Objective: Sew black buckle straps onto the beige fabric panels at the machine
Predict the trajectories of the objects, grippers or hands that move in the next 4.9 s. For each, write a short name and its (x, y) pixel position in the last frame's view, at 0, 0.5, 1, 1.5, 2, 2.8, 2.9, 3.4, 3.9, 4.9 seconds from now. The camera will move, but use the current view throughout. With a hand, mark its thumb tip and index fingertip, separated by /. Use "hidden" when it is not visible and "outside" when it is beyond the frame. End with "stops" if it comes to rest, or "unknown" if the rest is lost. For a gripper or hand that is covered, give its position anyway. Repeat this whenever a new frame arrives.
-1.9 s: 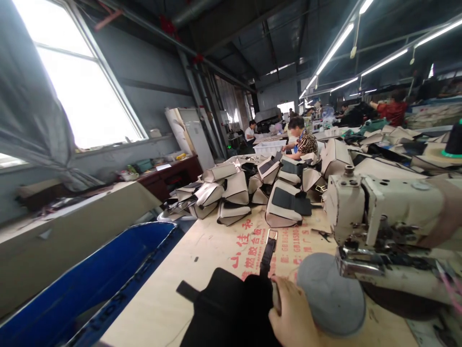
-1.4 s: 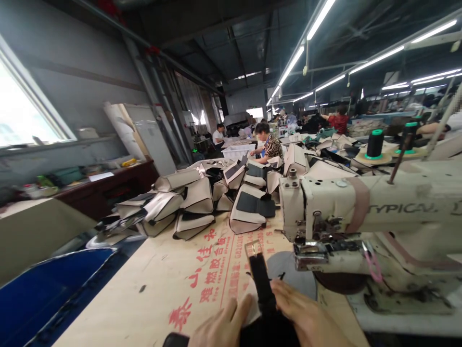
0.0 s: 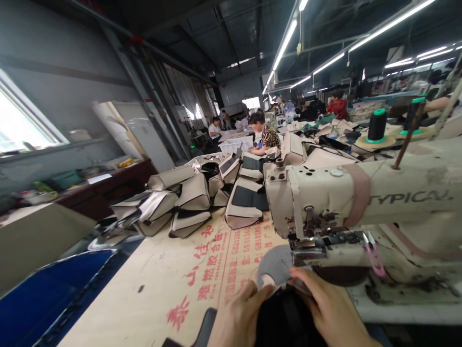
beige and black bag with buckle strap: (282, 320) (292, 313) (288, 310) (287, 309) (277, 326) (262, 283) (264, 277) (275, 282) (285, 310) (279, 312)
left hand: (260, 305)/(278, 289) (283, 283)/(285, 277) (283, 282)/(291, 282) (283, 280)/(286, 286) (269, 294)/(279, 280) unknown
right hand: (312, 296)/(291, 274) (300, 287)/(297, 291) (297, 284)/(295, 286) (299, 284)/(289, 284) (295, 282)/(290, 286) (293, 259)/(285, 267) (293, 257)/(287, 266) (299, 264)/(293, 268) (298, 276)/(291, 279) (295, 275)/(292, 285)

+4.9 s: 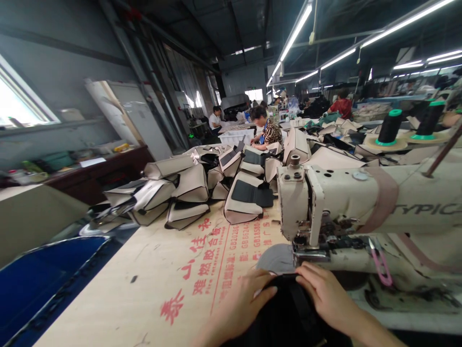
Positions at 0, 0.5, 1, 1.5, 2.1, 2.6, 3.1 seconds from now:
beige and black bag with buckle strap: (282, 316) (258, 287) (266, 274) (262, 274) (245, 284) stops
left hand: (279, 288)/(287, 283) (283, 240)/(281, 245) unknown
right hand: (298, 278)/(295, 287) (293, 260)/(286, 272) (297, 258)/(290, 258) (294, 255)/(287, 255) (294, 259)/(289, 263) (296, 256)/(288, 255) (298, 256)/(290, 256)

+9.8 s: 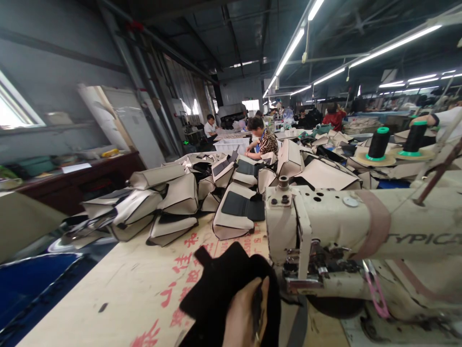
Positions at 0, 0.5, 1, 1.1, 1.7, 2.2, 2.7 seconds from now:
beige and black bag with buckle strap: (227, 304) (215, 316) (209, 328) (210, 324) (193, 332) (188, 340) (204, 309)
left hand: (272, 277)/(271, 294) (242, 288)/(240, 319) (262, 304)/(250, 283) (260, 298)/(249, 279) (233, 297)/(234, 300) (237, 307)/(237, 327) (255, 282)/(254, 294)

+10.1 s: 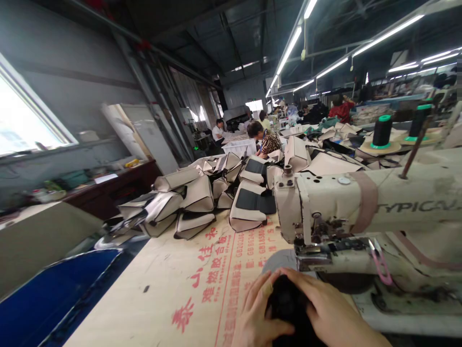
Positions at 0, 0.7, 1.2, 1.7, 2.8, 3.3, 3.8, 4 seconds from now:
beige and black bag with buckle strap: (289, 310) (300, 325) (298, 332) (300, 335) (300, 316) stops
left hand: (276, 321)/(283, 298) (290, 295)/(287, 298) (296, 303)/(298, 308) (272, 321)/(282, 291) (289, 296)/(300, 279) (291, 283)/(300, 285) (293, 289)/(295, 291) (290, 285)/(293, 276)
right hand: (318, 309)/(285, 273) (309, 297)/(297, 281) (306, 298)/(294, 282) (308, 301)/(294, 286) (307, 295)/(307, 303) (308, 292)/(299, 279) (309, 289)/(300, 286) (309, 286)/(302, 285)

